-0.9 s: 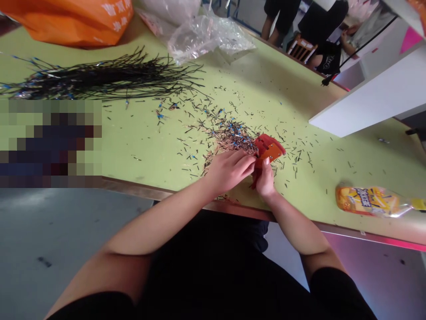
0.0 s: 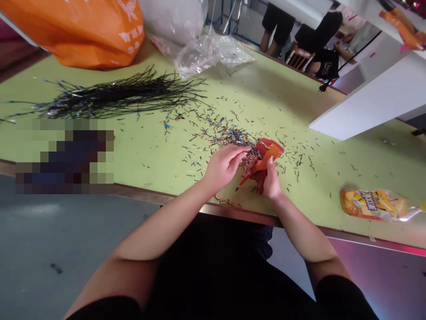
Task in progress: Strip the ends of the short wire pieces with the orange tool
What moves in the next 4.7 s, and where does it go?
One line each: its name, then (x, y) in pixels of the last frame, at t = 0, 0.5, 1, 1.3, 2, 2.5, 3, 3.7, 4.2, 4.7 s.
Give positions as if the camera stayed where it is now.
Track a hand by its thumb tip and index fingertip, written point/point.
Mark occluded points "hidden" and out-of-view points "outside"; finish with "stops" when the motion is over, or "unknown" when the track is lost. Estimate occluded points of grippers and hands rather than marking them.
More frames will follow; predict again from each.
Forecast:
orange wire stripper: (264, 158) (258, 162) (257, 164) (258, 165) (258, 164) (267, 162) (265, 160) (268, 160) (267, 159) hidden
left hand: (243, 153)/(250, 151) (240, 151)/(243, 149) (239, 152)/(242, 152) (237, 153)/(241, 153) (234, 150)/(238, 151) (238, 150)/(240, 149) (250, 166)/(255, 165) (253, 173)/(262, 170) (254, 172)/(260, 171) (250, 165)/(255, 163)
right hand: (271, 156)/(253, 168) (264, 161)/(247, 174) (260, 161)/(248, 179) (258, 162)/(250, 182) (261, 162)/(254, 180) (269, 163)/(252, 167) (264, 164)/(248, 159) (267, 162)/(251, 161) (267, 162)/(252, 160) unknown

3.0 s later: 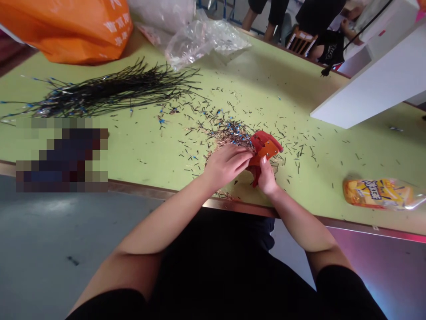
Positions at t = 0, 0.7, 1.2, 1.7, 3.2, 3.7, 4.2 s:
orange wire stripper: (263, 151) (266, 151) (266, 150) hidden (303, 145) (299, 143) (293, 144)
left hand: (247, 159)/(253, 157) (251, 165)/(260, 162) (251, 164)/(258, 163) (248, 157)/(253, 155) (148, 108)/(148, 109) (147, 55)/(137, 43) unknown

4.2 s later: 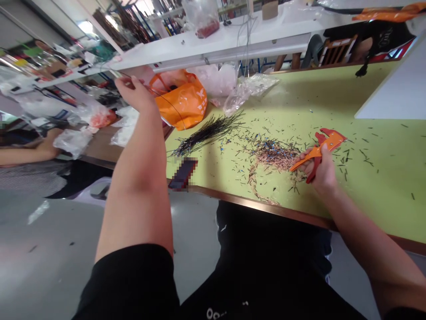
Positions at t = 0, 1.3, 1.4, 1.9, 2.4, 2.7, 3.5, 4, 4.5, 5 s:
orange wire stripper: (322, 148) (295, 161) (295, 161) (293, 163) (291, 163) (324, 146) (294, 159) (297, 158) (295, 156) (285, 162)
short black wire piece: (118, 76) (264, 156) (264, 156) (264, 156) (266, 157) (236, 150) (241, 157) (241, 157) (241, 158) (237, 153)
left hand: (125, 69)/(135, 72) (258, 156)/(262, 156) (258, 156)/(262, 156) (260, 156)/(263, 156) (264, 159)/(268, 160) (256, 153)/(260, 155) (275, 168)/(279, 165) (276, 170)/(282, 165) (276, 169)/(282, 165) (266, 157)/(270, 158)
right hand: (327, 141)/(309, 154) (301, 156)/(292, 176) (299, 157)/(292, 177) (289, 161)/(291, 180) (286, 161)/(288, 179) (319, 144)/(308, 162) (292, 159)/(282, 160) (294, 157)/(287, 160) (295, 156)/(288, 170) (291, 156)/(280, 176)

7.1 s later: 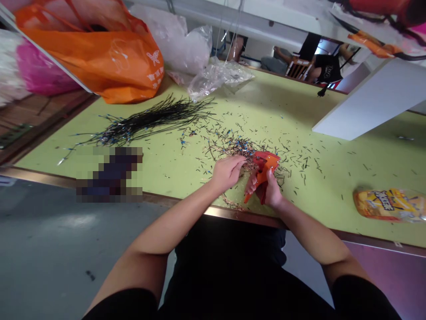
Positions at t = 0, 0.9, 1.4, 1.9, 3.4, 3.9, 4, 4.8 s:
orange wire stripper: (264, 170) (268, 164) (270, 164) hidden (260, 171) (260, 171) (260, 171) (287, 163)
left hand: (240, 160)/(244, 162) (248, 169)/(251, 167) (252, 173)/(255, 173) (253, 174)/(255, 174) (241, 161)/(243, 162) (242, 161)/(244, 161) (242, 162)/(244, 161) (229, 152)/(232, 153)
right hand: (274, 164)/(261, 180) (270, 167)/(254, 170) (267, 165)/(258, 167) unknown

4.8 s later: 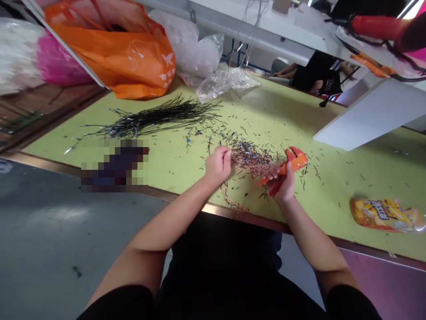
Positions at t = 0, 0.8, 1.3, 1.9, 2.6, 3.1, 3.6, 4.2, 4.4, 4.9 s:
orange wire stripper: (289, 166) (269, 167) (271, 166) (268, 166) (261, 172) (251, 181) (253, 177) (280, 164) (293, 160) (284, 159)
short black wire piece: (209, 147) (215, 157) (215, 158) (213, 154) (215, 151) (219, 153) (219, 151) (220, 148) (214, 151) (214, 152)
left hand: (234, 152)/(236, 154) (253, 172)/(255, 172) (256, 175)/(257, 175) (251, 167)/(251, 166) (246, 163)/(248, 161) (245, 176)/(253, 166) (248, 170)/(247, 169) (240, 158)/(242, 153) (239, 158)/(240, 156) (245, 162)/(245, 162)
right hand: (285, 161)/(276, 174) (267, 169)/(256, 167) (265, 168)/(257, 165) (274, 164)/(258, 177) (256, 177)/(259, 175) (257, 177)/(253, 174) (260, 175)/(256, 167) (271, 169)/(270, 165) (277, 166)/(273, 168) (280, 161)/(270, 170)

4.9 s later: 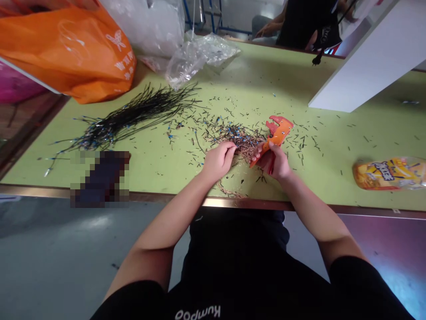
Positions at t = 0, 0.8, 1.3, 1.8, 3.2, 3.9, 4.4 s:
orange wire stripper: (275, 137) (282, 145) (290, 138) (304, 130) (304, 129) (275, 147) (279, 146)
short black wire piece: (198, 143) (195, 141) (195, 141) (195, 140) (189, 138) (193, 136) (196, 137)
left hand: (233, 147)/(235, 147) (229, 145)/(231, 145) (229, 145)/(230, 145) (224, 143)/(226, 141) (220, 138)/(223, 133) (223, 141)/(226, 140) (221, 141)/(222, 139)
right hand: (271, 140)/(262, 152) (282, 142)/(259, 133) (270, 149)/(261, 134) (279, 141)/(281, 131) (293, 132)/(287, 135) (264, 151)/(262, 142) (266, 152)/(264, 138)

